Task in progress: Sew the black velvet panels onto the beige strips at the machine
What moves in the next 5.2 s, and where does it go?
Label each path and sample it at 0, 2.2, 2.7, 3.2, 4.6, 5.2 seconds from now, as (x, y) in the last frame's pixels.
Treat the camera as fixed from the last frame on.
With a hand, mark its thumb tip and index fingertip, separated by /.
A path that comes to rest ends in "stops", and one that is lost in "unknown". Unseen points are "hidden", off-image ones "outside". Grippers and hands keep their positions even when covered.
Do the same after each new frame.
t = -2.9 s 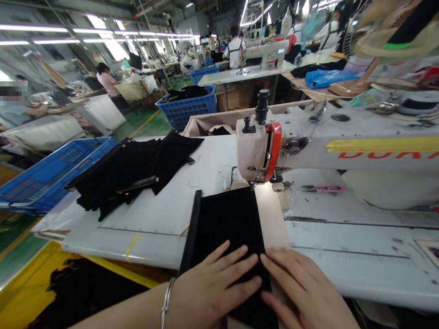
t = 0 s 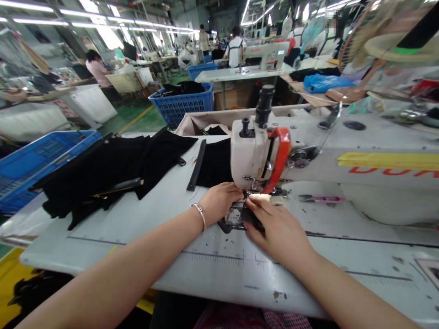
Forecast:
beige strip: hidden hidden outside outside (252, 272) (248, 241)

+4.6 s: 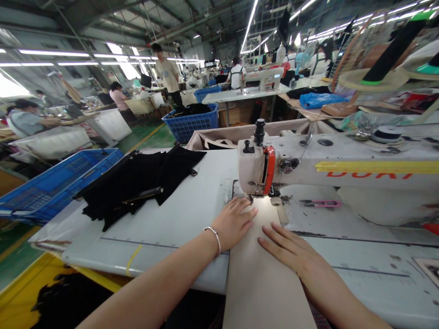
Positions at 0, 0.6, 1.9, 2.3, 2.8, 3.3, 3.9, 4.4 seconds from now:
beige strip: (261, 270) (256, 244) (280, 286) (279, 282) (281, 284) (282, 285) (279, 265) (275, 255)
black velvet panel: (123, 183) (118, 181) (226, 281) (227, 270) (233, 264) (232, 268) (228, 254) (231, 245)
left hand: (254, 224)/(260, 211) (146, 184)/(141, 179) (249, 210)/(250, 208) (247, 203)/(248, 204) (248, 214)/(254, 210) (248, 216)/(254, 210) outside/(266, 306) (252, 263)/(263, 244)
right hand: (281, 259)/(262, 241) (270, 235)/(259, 223) (260, 231)/(255, 213) (259, 231)/(255, 209) (259, 232)/(254, 213) (261, 236)/(256, 218) outside/(271, 322) unknown

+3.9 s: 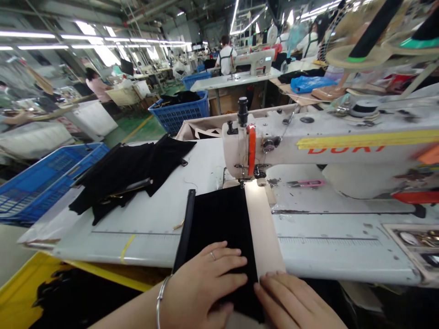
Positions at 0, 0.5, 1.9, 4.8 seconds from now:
beige strip: (265, 239) (262, 232) (254, 190) hidden
black velvet panel: (216, 233) (218, 224) (211, 168) hidden
left hand: (235, 301)/(252, 275) (241, 240)/(251, 223) (237, 204)/(243, 204) (242, 220)/(249, 204)

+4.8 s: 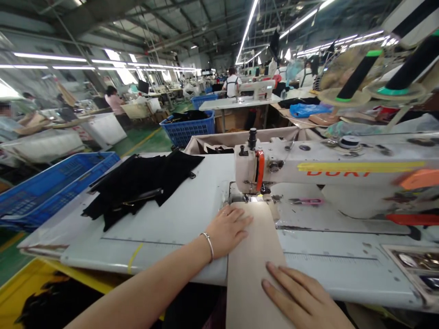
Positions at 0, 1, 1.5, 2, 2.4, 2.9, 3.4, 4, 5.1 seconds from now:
beige strip: (255, 267) (252, 248) (249, 243) (254, 264) (256, 264) (273, 271) (273, 267) (272, 267) (268, 251)
black velvet panel: (127, 183) (127, 183) (121, 179) (198, 253) (187, 240) (226, 265) (227, 259) (227, 257) (227, 249)
left hand: (247, 234)/(254, 219) (178, 184)/(176, 176) (131, 180)/(132, 177) (212, 209)/(212, 200) (186, 190)/(186, 185) (244, 209)/(244, 208) (241, 203)/(242, 203) (244, 211)/(249, 209) (250, 282)/(261, 253)
right hand: (283, 318)/(265, 286) (274, 248)/(258, 238) (259, 233)/(249, 220) (254, 227)/(247, 212) (254, 227)/(247, 211) (255, 225)/(248, 210) (252, 228)/(248, 208) (252, 229)/(248, 210) unknown

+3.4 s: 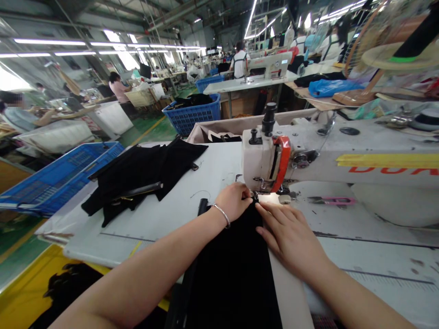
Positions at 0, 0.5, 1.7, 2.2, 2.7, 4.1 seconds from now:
beige strip: (288, 281) (287, 282) (282, 262) (281, 257) (279, 249) (270, 201)
black velvet panel: (232, 270) (231, 269) (232, 258) (228, 244) (227, 238) (226, 172)
left hand: (249, 200)/(250, 200) (252, 210)/(258, 208) (259, 299)/(273, 264) outside/(270, 312) (255, 324)/(265, 309) (248, 204)/(256, 205)

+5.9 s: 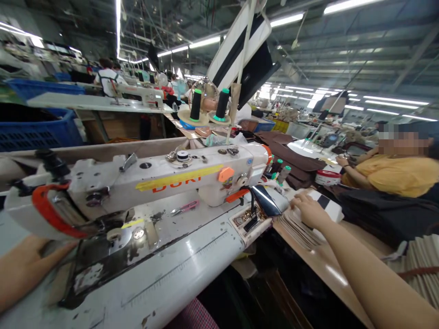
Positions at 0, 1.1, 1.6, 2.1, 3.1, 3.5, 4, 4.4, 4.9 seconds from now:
beige strip: (321, 206) (321, 214) (268, 249) outside outside outside (107, 317) (113, 298) (106, 311)

